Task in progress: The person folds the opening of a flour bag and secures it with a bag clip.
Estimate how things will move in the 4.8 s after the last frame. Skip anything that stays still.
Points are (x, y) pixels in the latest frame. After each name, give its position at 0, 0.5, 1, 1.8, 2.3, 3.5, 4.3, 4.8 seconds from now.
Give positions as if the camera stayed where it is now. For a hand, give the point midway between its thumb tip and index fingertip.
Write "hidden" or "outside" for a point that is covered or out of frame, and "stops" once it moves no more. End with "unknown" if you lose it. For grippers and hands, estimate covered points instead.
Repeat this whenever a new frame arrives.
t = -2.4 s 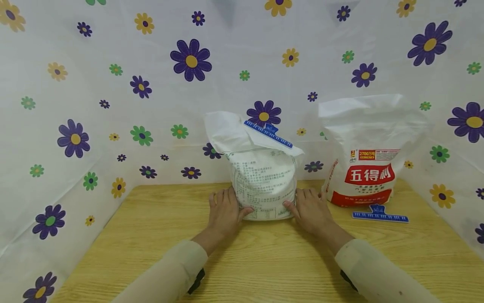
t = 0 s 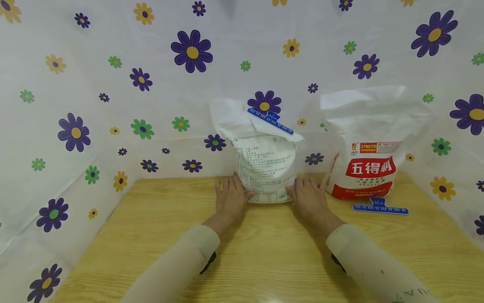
white flour bag with red label: (369, 146) (369, 146) (369, 146) (369, 146) (367, 145) (366, 149) (358, 152) (354, 153)
left hand: (237, 180) (236, 182) (238, 187) (244, 190) (252, 191) (264, 191) (269, 189) (272, 188)
right hand: (282, 185) (286, 187) (308, 179) (336, 168) (334, 165) (331, 172) (325, 176) (322, 178)

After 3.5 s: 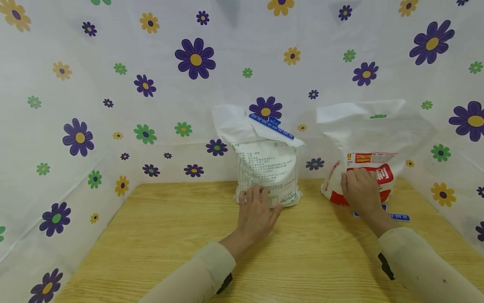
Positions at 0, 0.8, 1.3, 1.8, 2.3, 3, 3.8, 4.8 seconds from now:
white flour bag with red label: (366, 154) (358, 157) (355, 158) (352, 159) (350, 160) (347, 163) (344, 166) (340, 165)
left hand: (265, 195) (271, 194) (273, 192) (276, 192) (280, 192) (284, 192) (291, 194) (290, 197)
right hand: (332, 177) (326, 181) (323, 183) (321, 185) (320, 188) (318, 191) (316, 195) (325, 192)

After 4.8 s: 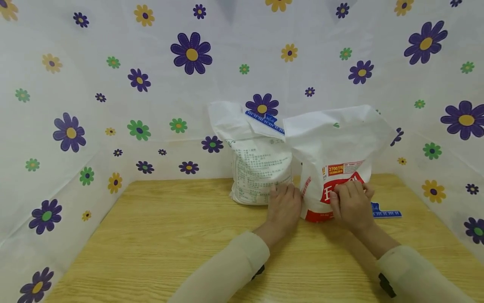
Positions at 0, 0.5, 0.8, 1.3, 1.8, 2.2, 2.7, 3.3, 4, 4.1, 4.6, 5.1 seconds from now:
white flour bag with red label: (336, 162) (335, 163) (333, 163) (331, 165) (325, 168) (324, 169) (325, 169) (322, 172) (320, 174) (319, 174) (314, 176) (312, 177)
left hand: (286, 194) (286, 195) (286, 198) (286, 202) (279, 203) (277, 203) (277, 205) (273, 208) (269, 208) (269, 208) (265, 209) (263, 209)
right hand: (321, 189) (338, 183) (347, 176) (344, 177) (339, 182) (342, 175) (335, 183) (336, 189) (333, 190) (332, 189) (326, 189) (325, 191)

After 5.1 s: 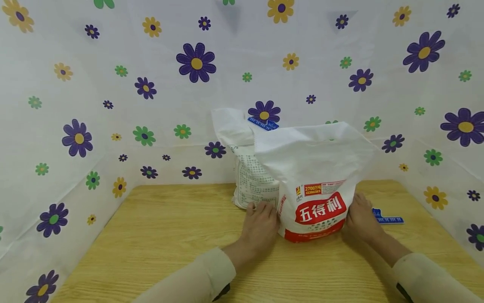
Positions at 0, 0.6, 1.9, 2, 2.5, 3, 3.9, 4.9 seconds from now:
white flour bag with red label: (313, 182) (308, 183) (294, 186) (293, 186) (288, 187) (280, 189) (272, 190) (272, 190)
left hand: (265, 214) (261, 213) (249, 215) (248, 214) (246, 212) (238, 214) (229, 216) (229, 215)
right hand: (326, 196) (322, 198) (312, 201) (310, 201) (306, 203) (300, 206) (296, 211) (298, 216)

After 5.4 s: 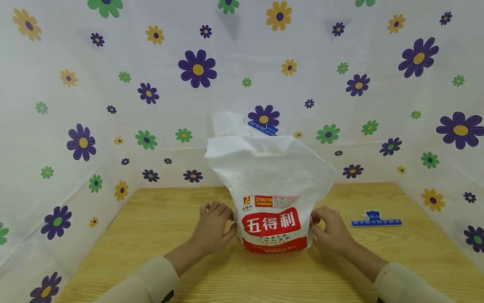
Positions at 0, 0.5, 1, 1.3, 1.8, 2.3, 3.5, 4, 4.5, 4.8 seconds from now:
left hand: (227, 217) (220, 204) (214, 194) (210, 185) (202, 164) (208, 142) (246, 145) (248, 155) stops
right hand: (297, 217) (296, 213) (301, 205) (308, 194) (307, 181) (304, 172) (299, 171) (293, 178) (295, 176) (294, 169)

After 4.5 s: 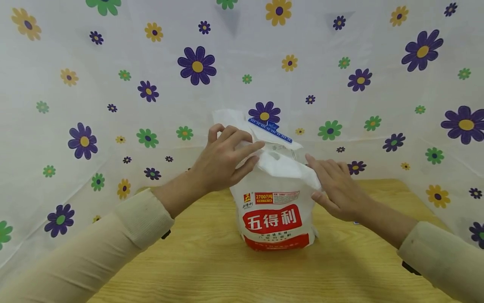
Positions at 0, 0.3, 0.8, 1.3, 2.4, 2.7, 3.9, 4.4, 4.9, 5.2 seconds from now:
right hand: (295, 173) (295, 166) (285, 162) (280, 168) (282, 171) (286, 173) (306, 180) (323, 174) (336, 184) (345, 194)

